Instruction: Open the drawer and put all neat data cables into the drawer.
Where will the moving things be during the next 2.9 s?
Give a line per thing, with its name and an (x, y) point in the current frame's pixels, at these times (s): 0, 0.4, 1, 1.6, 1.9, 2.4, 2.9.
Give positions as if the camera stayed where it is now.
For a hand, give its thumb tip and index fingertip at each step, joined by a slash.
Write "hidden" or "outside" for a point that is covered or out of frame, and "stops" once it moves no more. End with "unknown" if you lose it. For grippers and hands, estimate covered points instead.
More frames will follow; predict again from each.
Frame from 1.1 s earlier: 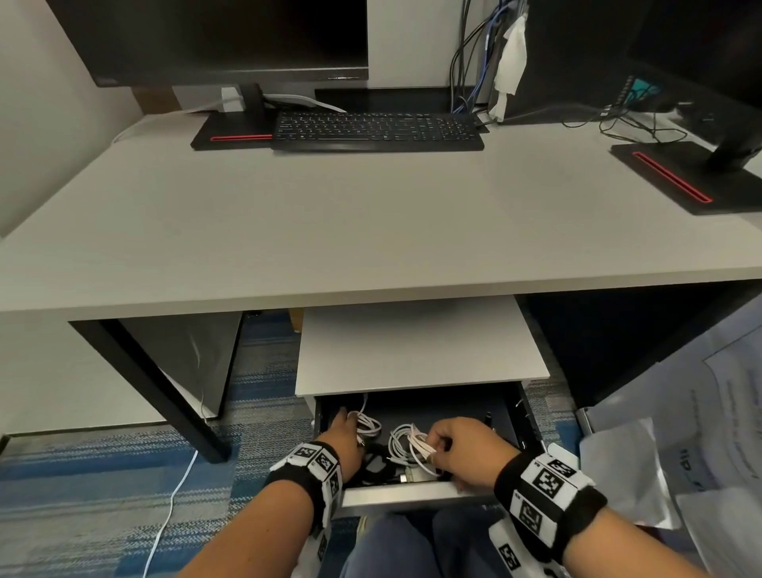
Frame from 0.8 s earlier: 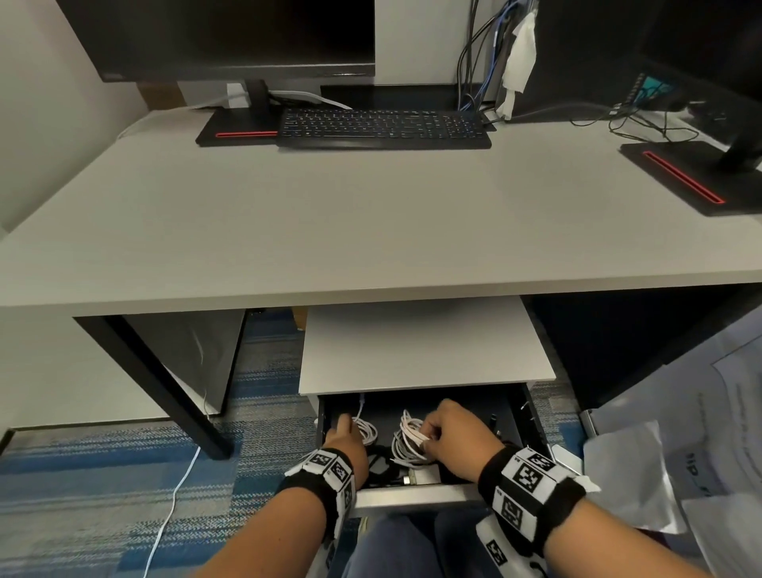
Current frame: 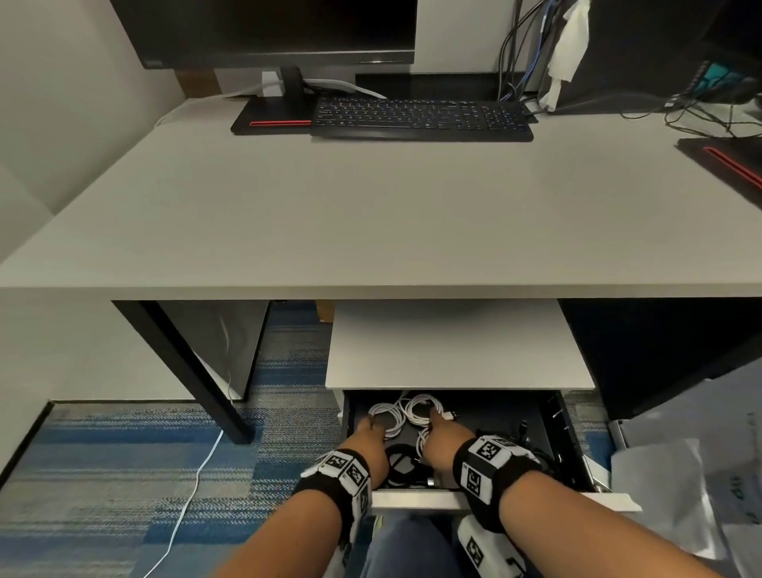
white cabinet drawer: (476, 471) (476, 471) (471, 484) (465, 447) (463, 413) (462, 410) (462, 403)
left hand: (382, 452)/(382, 417) (382, 451)/(389, 418) (436, 498)/(450, 390) (420, 451)/(418, 368) (404, 397)/(418, 364) (403, 385)/(418, 358) (405, 376)/(417, 358)
right hand: (427, 443)/(436, 402) (422, 444)/(420, 415) (464, 441)/(458, 366) (491, 455)/(480, 366) (495, 404)/(479, 367) (494, 396)/(481, 366) (499, 407)/(482, 378)

